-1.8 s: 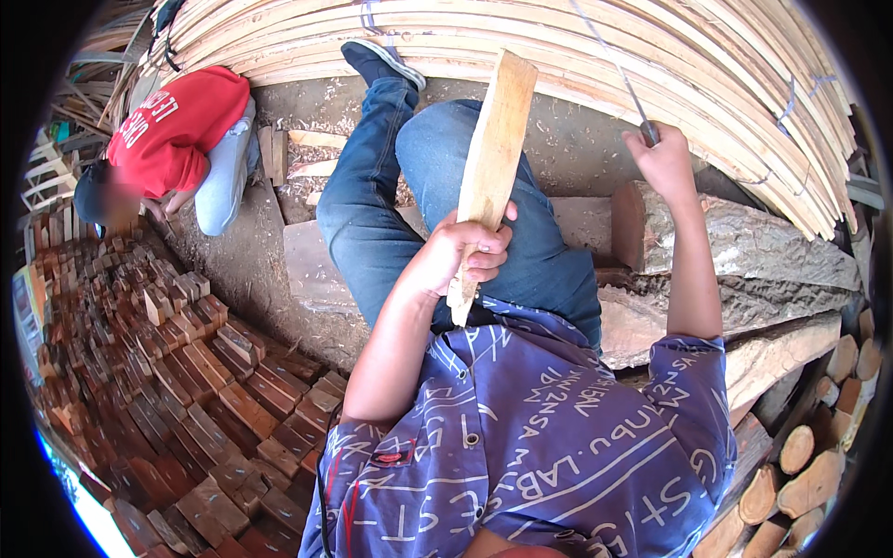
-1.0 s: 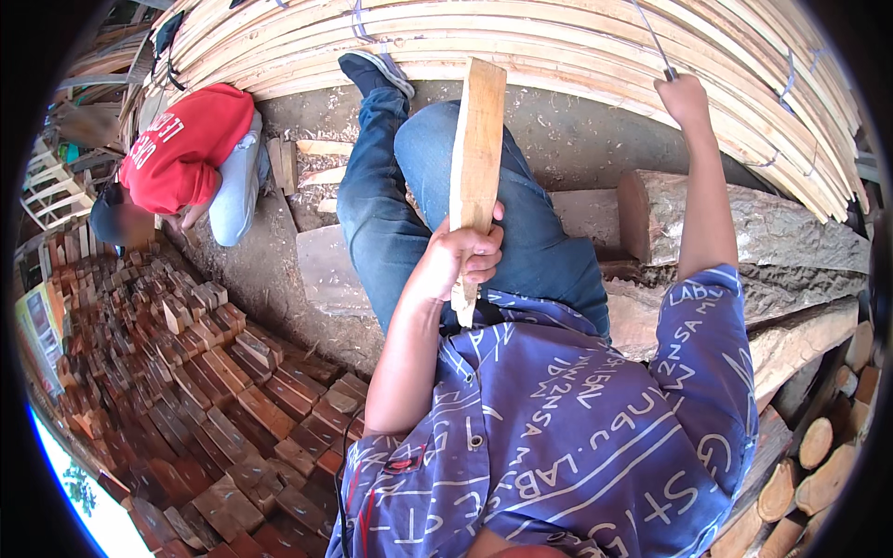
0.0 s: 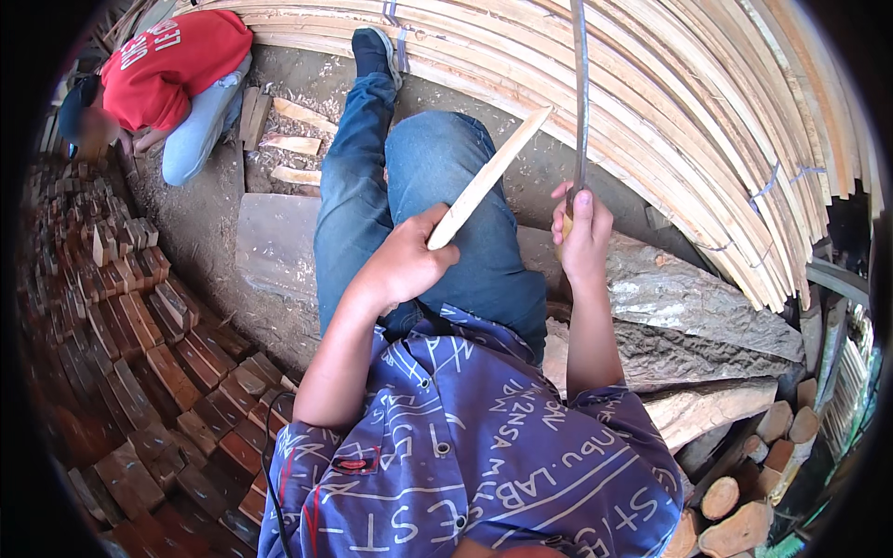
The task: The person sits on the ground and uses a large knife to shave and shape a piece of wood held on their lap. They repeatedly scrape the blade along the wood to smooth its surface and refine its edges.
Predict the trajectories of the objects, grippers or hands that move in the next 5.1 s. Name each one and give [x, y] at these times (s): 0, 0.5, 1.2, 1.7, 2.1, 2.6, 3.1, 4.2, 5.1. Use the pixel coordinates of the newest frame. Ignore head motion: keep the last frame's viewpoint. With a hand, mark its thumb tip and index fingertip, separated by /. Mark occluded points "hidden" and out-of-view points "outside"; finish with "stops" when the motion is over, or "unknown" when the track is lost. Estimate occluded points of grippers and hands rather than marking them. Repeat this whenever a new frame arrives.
large knife with wooden handle: [582, 112] [453, 78] [411, 147] [595, 86] [428, 136] [559, 108] [435, 133] [572, 94] [519, 111]
right hand: [584, 188]/[554, 199] [543, 168]/[573, 167] [505, 207]/[552, 202] [601, 165]/[611, 194] [526, 189]/[568, 187] [576, 201]/[616, 211] [564, 180]/[572, 170] [582, 176]/[592, 188] [553, 205]/[568, 211]

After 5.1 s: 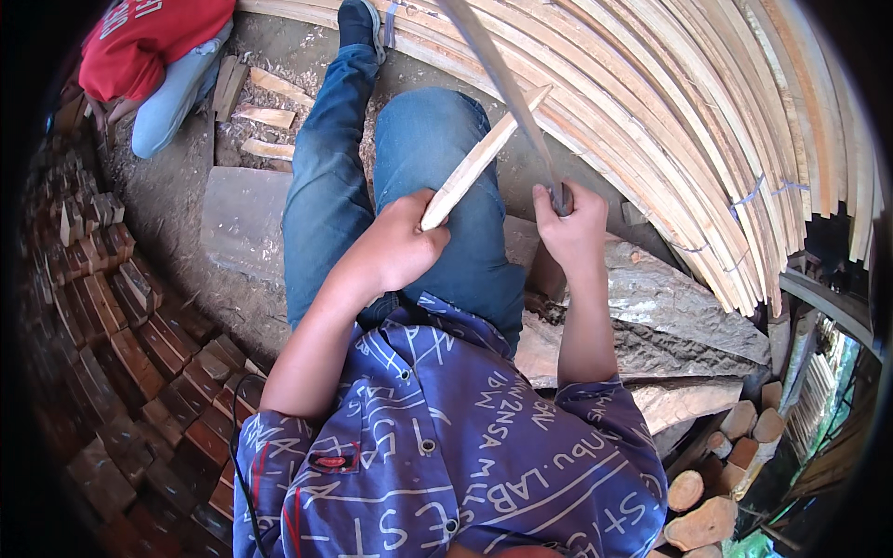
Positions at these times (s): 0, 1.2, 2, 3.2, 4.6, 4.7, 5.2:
pale flat piece of wood: [459, 184] [447, 182] [445, 197] [423, 148] [444, 144] [449, 137] [438, 135]
large knife with wooden handle: [511, 95] [564, 116] [417, 149] [502, 102] [354, 126] [361, 142] [392, 137]
left hand: [439, 233]/[437, 221] [411, 223]/[403, 200] [423, 223]/[406, 205] [422, 202]/[396, 174] [444, 199]/[442, 200] [443, 200]/[440, 192] [438, 199]/[437, 212]
right hand: [538, 193]/[552, 201] [564, 198]/[573, 212] [543, 210]/[551, 200] [484, 185]/[495, 192] [482, 190]/[494, 182] [501, 183]/[508, 166] [512, 190]/[531, 175]

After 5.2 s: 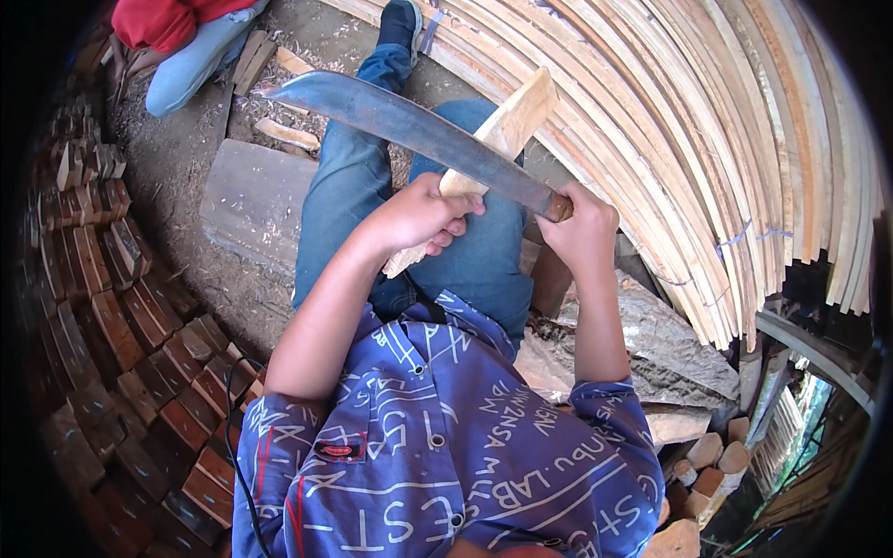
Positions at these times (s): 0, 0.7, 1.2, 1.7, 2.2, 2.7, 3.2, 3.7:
pale flat piece of wood: [488, 146] [478, 169] [482, 178] [492, 184] [493, 186] [493, 188] [497, 191] [488, 189]
large knife with wooden handle: [435, 139] [540, 118] [469, 93] [507, 112] [513, 97] [497, 104] [498, 93] [467, 112]
left hand: [479, 204]/[475, 216] [479, 208]/[458, 231] [473, 210]/[455, 211] stops
right hand: [538, 208]/[557, 197] [546, 193]/[557, 205] [557, 170]/[587, 164] [593, 178]/[620, 178] [572, 187]/[596, 190] [578, 181]/[608, 186] [569, 181]/[599, 187] [564, 183]/[597, 182]

